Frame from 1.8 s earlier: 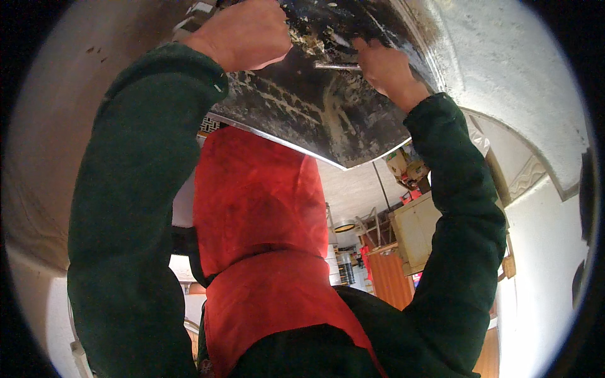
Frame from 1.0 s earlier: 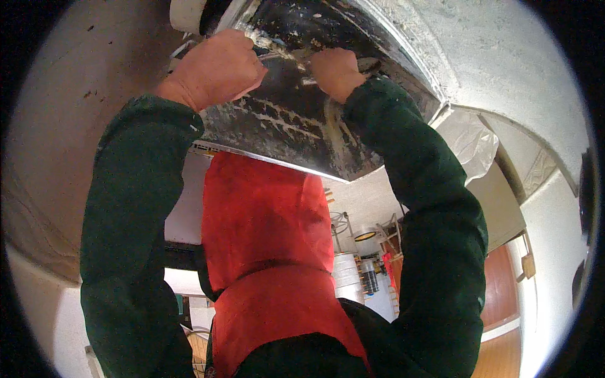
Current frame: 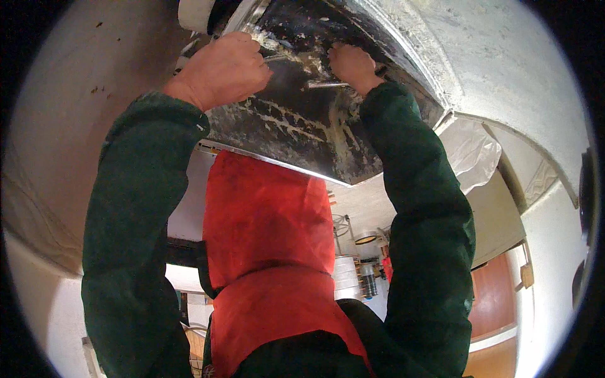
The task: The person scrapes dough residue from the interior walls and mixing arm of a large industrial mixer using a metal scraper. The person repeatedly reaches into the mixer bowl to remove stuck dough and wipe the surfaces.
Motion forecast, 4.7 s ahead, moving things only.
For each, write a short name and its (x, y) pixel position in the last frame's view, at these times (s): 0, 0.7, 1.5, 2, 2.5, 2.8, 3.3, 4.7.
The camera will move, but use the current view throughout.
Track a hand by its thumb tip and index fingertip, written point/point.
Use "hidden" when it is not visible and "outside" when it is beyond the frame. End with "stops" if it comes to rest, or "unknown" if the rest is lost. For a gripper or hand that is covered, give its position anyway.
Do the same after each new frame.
metal scraper: (326, 47) hidden hidden hidden hidden (301, 50) (328, 57) (274, 36)
left hand: (257, 77)/(249, 76) (270, 83)/(255, 80) (261, 83)/(252, 78) (261, 76)/(245, 78) (257, 75)/(243, 75) (257, 77)/(241, 77) (258, 77)/(243, 76) (262, 80)/(247, 78)
right hand: (331, 55)/(335, 53) (315, 54)/(324, 55) (320, 51)/(323, 52) (317, 49)/(322, 52) (322, 55)/(331, 60) (310, 50)/(317, 61) (332, 54)/(343, 66) (296, 39)/(297, 42)

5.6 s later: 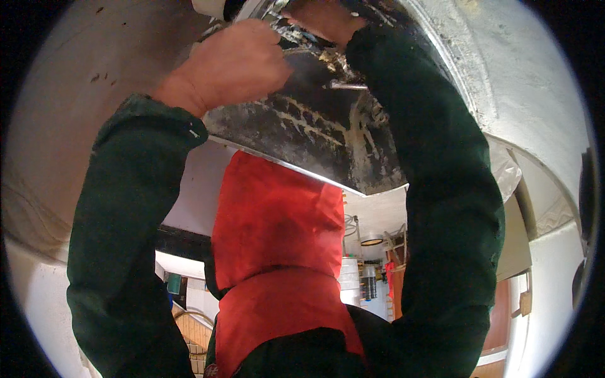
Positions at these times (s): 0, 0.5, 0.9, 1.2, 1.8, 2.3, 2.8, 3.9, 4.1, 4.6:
metal scraper: (275, 11) (284, 13) (301, 19) (332, 40) (312, 51) (297, 94) (293, 63) (321, 75) (312, 63) (326, 77)
left hand: (270, 73)/(263, 71) (266, 69)/(255, 67) (265, 67)/(260, 69) (266, 67)/(261, 68) (271, 69)/(262, 66) (276, 71)/(262, 69) (282, 72)/(264, 67) (281, 70)/(258, 67) (280, 70)/(259, 68) (276, 72)/(264, 68)
right hand: (301, 26)/(306, 23) (304, 29)/(302, 19) (321, 31)/(321, 27) (345, 47)/(341, 39) (325, 53)/(322, 48) (299, 107)/(295, 98) (287, 71)/(296, 63) (316, 90)/(322, 80) (313, 82)/(317, 71) (314, 89)/(324, 78)

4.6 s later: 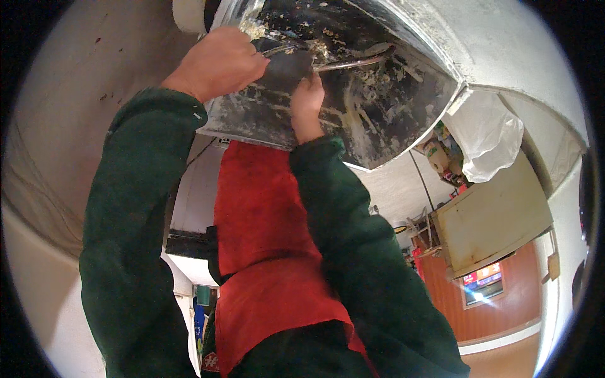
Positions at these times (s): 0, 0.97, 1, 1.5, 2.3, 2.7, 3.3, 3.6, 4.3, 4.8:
metal scraper: (311, 66) (310, 66) (310, 66) (309, 67) (318, 54) (323, 47) (325, 49) (332, 39) hidden hidden
left hand: (257, 66)/(246, 65) (252, 64)/(235, 65) (254, 63)/(235, 65) (252, 64)/(235, 65) (253, 64)/(234, 67) (250, 66)/(234, 66) (255, 64)/(238, 66) (251, 63)/(235, 64) (242, 65)/(231, 66) (249, 63)/(239, 65)
right hand: (302, 79)/(309, 68) (310, 78)/(313, 69) (310, 78)/(312, 70) (314, 76)/(312, 70) (337, 77)/(332, 62) (341, 45)/(330, 42) (335, 46)/(332, 45) (342, 33)/(346, 34) (310, 61)/(313, 57) (302, 57)/(306, 57)

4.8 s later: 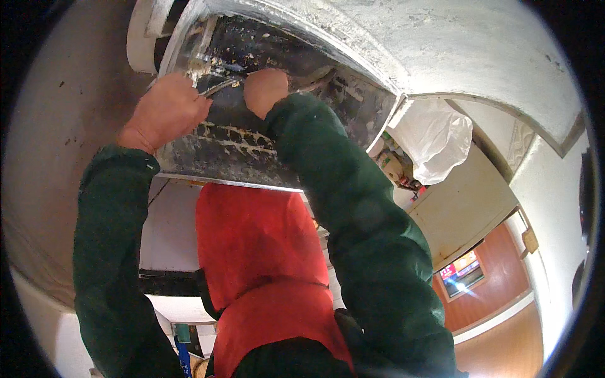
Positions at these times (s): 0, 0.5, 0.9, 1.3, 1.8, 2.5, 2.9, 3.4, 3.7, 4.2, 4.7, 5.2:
left hand: (202, 106)/(193, 108) (199, 108)/(193, 109) (206, 108)/(202, 107) (205, 105)/(202, 106) (208, 110)/(203, 106) (204, 109)/(198, 111) (207, 110)/(198, 112) stops
right hand: (252, 90)/(256, 90) (261, 87)/(267, 84) (296, 67)/(298, 64) (281, 73)/(280, 69) (298, 72)/(296, 70) (287, 68)/(287, 66) (294, 68)/(294, 67) (292, 67)/(294, 68) (289, 68)/(293, 68) (288, 66)/(289, 66) (284, 69)/(286, 68) (289, 71)/(290, 71)

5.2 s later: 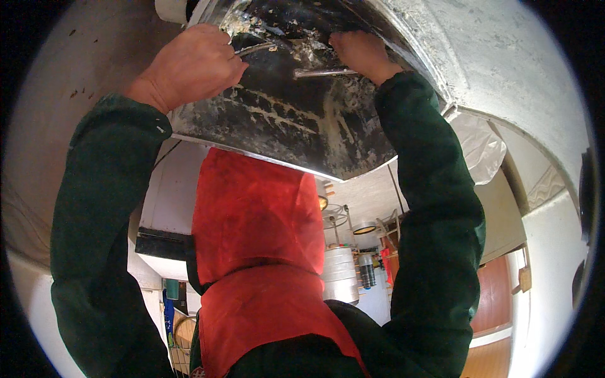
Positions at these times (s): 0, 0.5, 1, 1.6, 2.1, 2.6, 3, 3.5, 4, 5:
metal scraper: (322, 45) (312, 49) (310, 53) (315, 31) (330, 45) hidden hidden hidden hidden hidden
left hand: (238, 69)/(222, 70) (238, 69)/(226, 65) (238, 68)/(229, 62) (232, 69)/(218, 66) (228, 65)/(222, 64) (225, 65)/(221, 68) (229, 70)/(226, 70) (225, 67)/(223, 68) (230, 59)/(215, 60) (232, 56)/(216, 57)
right hand: (333, 45)/(333, 45) (330, 44)/(331, 45) (335, 51)/(332, 50) (329, 34)/(340, 37) (339, 52)/(344, 59) (341, 77)/(343, 77) (347, 69)/(347, 62) (341, 90)/(345, 87) (326, 104)/(328, 101) (340, 77)/(342, 67)

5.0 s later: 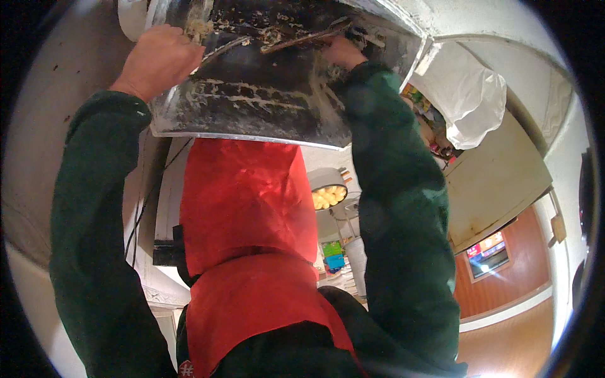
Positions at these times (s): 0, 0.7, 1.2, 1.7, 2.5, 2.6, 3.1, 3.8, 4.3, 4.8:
metal scraper: hidden hidden hidden (338, 34) (329, 32) (329, 37) (286, 69) (274, 47) stops
left hand: (197, 52)/(184, 57) (200, 55)/(185, 61) (198, 52)/(183, 57) (194, 52)/(175, 60) (190, 51)/(171, 61) (190, 51)/(172, 60) (199, 59)/(186, 63) (205, 57)/(200, 58) (203, 56)/(194, 57) (200, 57)/(188, 58)
right hand: (317, 52)/(318, 43) (323, 60)/(329, 49) (312, 62)/(316, 58) (333, 42)/(334, 36) (324, 39)/(327, 36) (327, 42)/(329, 39) (297, 73)/(292, 83) (280, 56)/(286, 60) (290, 54)/(292, 58) (288, 62)/(289, 62)

